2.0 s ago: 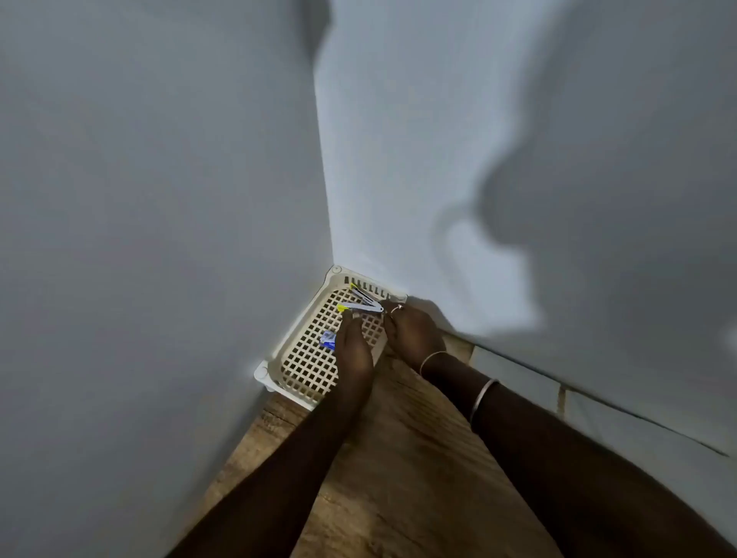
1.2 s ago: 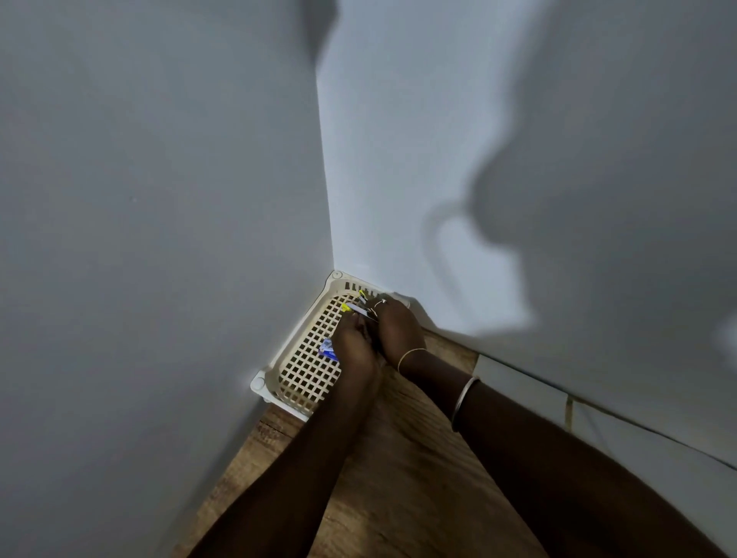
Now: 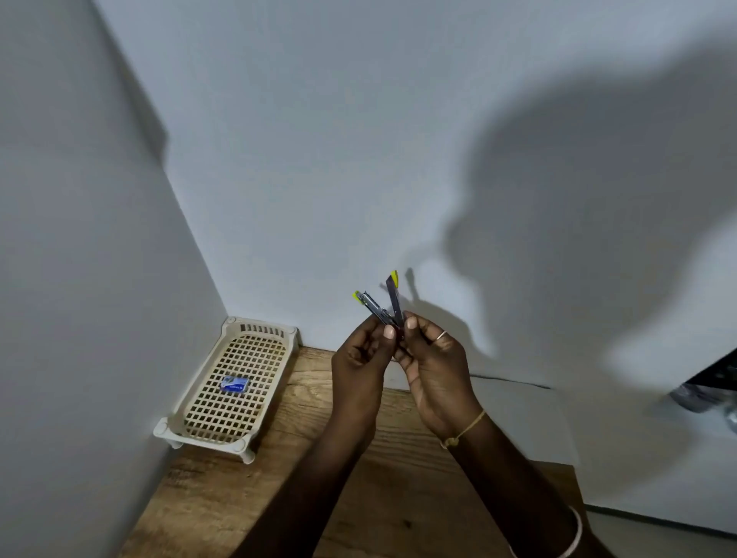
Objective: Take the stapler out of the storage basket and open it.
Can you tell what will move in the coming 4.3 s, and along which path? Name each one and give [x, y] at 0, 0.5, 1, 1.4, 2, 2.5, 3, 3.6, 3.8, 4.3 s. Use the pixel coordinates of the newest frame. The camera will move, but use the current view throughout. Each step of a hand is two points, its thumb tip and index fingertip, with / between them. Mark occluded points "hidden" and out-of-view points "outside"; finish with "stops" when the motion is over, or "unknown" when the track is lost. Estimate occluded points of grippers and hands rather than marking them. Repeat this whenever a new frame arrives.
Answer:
metal stapler with yellow tips: [388, 309] [420, 324] [424, 339] [411, 332] [402, 341] [384, 358] [381, 350] [409, 358] [408, 359] [400, 349]
left hand: [392, 329]/[390, 313] [422, 340]/[425, 332] [410, 340]/[414, 335] [403, 359]/[410, 346] [394, 368]/[402, 347] [394, 362]/[403, 360] [393, 357]/[400, 350] [407, 357]/[416, 351] [399, 354]/[405, 346] [391, 346]/[397, 337]
right hand: [409, 321]/[393, 316] [435, 333]/[430, 328] [457, 312]/[469, 296] [389, 336]/[369, 323] [377, 339]/[376, 339] [397, 354]/[388, 354] [400, 347]/[390, 348] [428, 345]/[415, 349] [434, 342]/[423, 348] [430, 343]/[405, 338]

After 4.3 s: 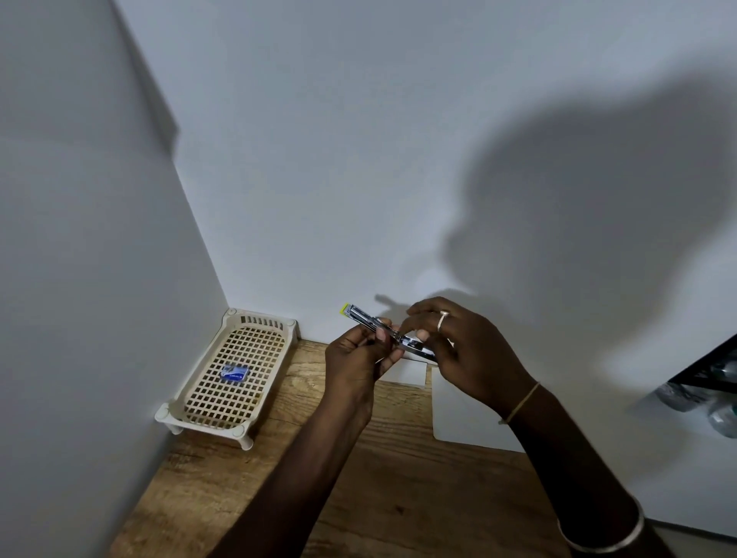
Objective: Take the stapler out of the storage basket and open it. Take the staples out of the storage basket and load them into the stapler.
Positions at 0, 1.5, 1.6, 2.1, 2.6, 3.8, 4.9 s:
metal stapler with yellow tips: [397, 337] [387, 481] [385, 484] [377, 487] [374, 486] hidden [377, 486]
small blue staple box: [234, 373] [234, 373] [234, 373] [234, 373] [234, 373] [235, 371] [339, 388]
left hand: [388, 335]/[394, 326] [360, 486]/[359, 468] [357, 490]/[357, 471] [349, 496]/[350, 473] [349, 496]/[346, 460] [218, 383]/[222, 364] [332, 391]/[325, 388]
right hand: [426, 331]/[402, 325] [420, 504]/[415, 483] [415, 505]/[412, 484] [414, 511]/[409, 492] [405, 502]/[410, 480] [244, 380]/[250, 361] [353, 406]/[364, 379]

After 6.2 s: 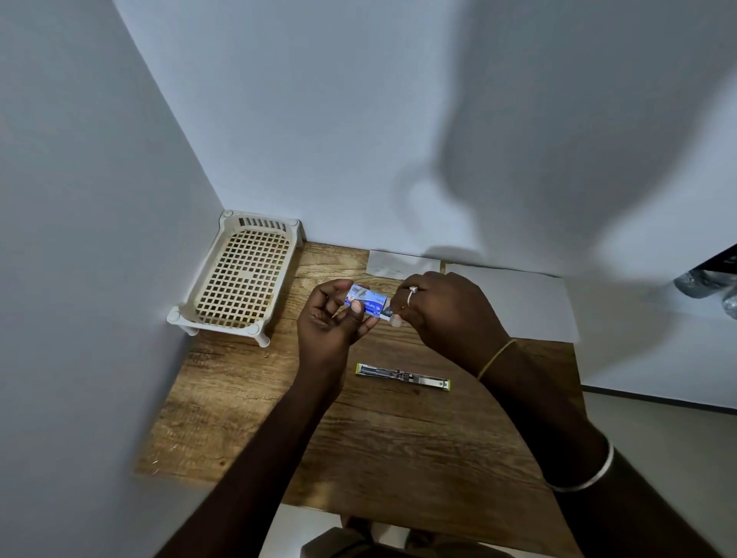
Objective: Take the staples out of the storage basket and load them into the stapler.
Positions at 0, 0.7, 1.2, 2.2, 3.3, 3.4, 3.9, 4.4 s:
small blue staple box: [367, 300] [355, 294] [349, 300] [335, 388] hidden hidden hidden hidden
strip of staples: [388, 313] [399, 285] [386, 289] hidden [380, 337] [379, 335] [377, 348] [374, 369]
left hand: [358, 302]/[352, 287] [352, 302]/[341, 283] [353, 314]/[338, 292] [352, 390]/[321, 369] [378, 333]/[379, 328] [378, 330]/[380, 329] [375, 340]/[376, 352] [357, 342]/[356, 352]
right hand: [401, 305]/[399, 309] [399, 294]/[402, 296] [388, 299]/[390, 297] [348, 374]/[348, 369] [381, 343]/[384, 341] [379, 340]/[383, 338] [373, 348]/[377, 343] [373, 371]/[376, 360]

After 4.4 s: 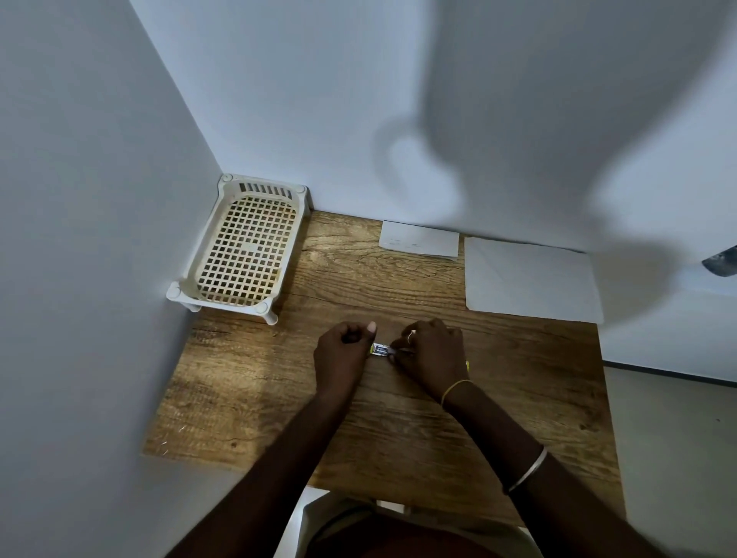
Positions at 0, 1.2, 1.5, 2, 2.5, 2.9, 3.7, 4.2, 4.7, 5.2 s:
metal stapler with yellow tips: [387, 351] [391, 351] [391, 351] [394, 350] [394, 352] [397, 352] [392, 352] [395, 351] [411, 355] [418, 349]
left hand: [374, 323]/[372, 332] [373, 345]/[376, 330] [372, 345]/[376, 331] [371, 344]/[375, 330] [368, 348]/[371, 334] [364, 352]/[369, 334] [368, 352]/[372, 336] [367, 353]/[372, 339] [380, 361]/[386, 337] [383, 355]/[389, 345]
right hand: [389, 352]/[392, 340] [390, 351]/[391, 341] [392, 349]/[395, 340] [397, 353]/[396, 339] [406, 363]/[405, 352] [401, 359]/[399, 341] [398, 355]/[399, 347] [400, 367]/[406, 353] [439, 372]/[438, 357] [455, 361]/[448, 351]

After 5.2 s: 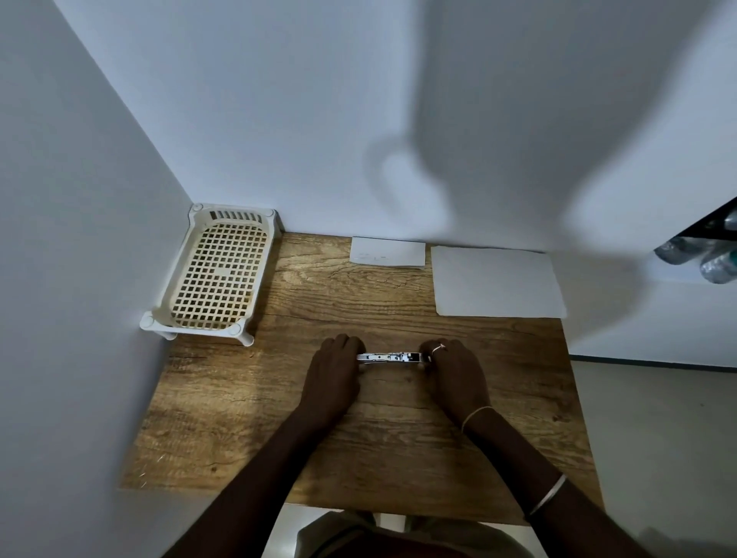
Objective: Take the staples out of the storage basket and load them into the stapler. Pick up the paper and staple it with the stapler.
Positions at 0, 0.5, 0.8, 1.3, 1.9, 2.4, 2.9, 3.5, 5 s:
metal stapler with yellow tips: [391, 357] [411, 315] [409, 309] [422, 353] [415, 372] stops
left hand: [358, 365]/[362, 356] [383, 316]/[379, 304] [398, 313]/[397, 298] [424, 369]/[415, 331] [413, 384]/[414, 357] [408, 388]/[408, 350] [409, 386]/[407, 350] [412, 384]/[410, 346] [400, 315]/[394, 295]
right hand: [428, 366]/[420, 356] [425, 326]/[433, 314] [420, 322]/[424, 306] [417, 366]/[414, 341] [421, 378]/[415, 361] [420, 380]/[414, 359] [419, 379]/[414, 357] [418, 380]/[414, 357] [399, 314]/[404, 298]

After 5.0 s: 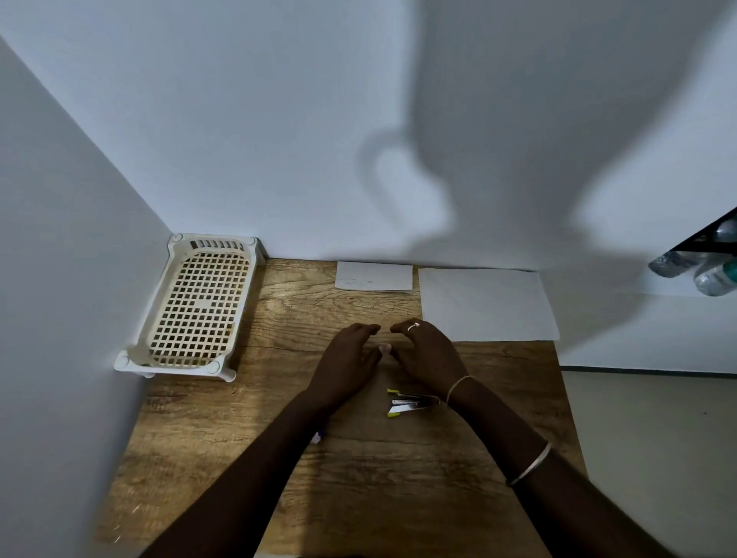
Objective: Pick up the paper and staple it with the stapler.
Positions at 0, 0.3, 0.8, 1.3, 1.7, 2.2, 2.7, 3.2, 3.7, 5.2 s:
small folded white paper: [374, 276] [374, 276] [374, 278] [369, 323] [369, 338] [375, 337] [382, 331] [389, 264] [390, 244] [377, 283]
left hand: [385, 346]/[379, 324] [374, 322]/[364, 291] [370, 315]/[357, 287] [365, 363]/[353, 334] [359, 370]/[348, 340] [337, 348]/[334, 338] [345, 343]/[337, 340] [364, 278]/[361, 277] [371, 264]/[360, 264] [359, 300]/[351, 300]
right hand: [384, 345]/[390, 327] [378, 323]/[390, 292] [373, 310]/[380, 287] [370, 360]/[377, 336] [371, 367]/[380, 342] [406, 342]/[411, 342] [409, 341]/[412, 346] [419, 284]/[425, 288] [465, 245]/[443, 265] [402, 408]/[406, 401]

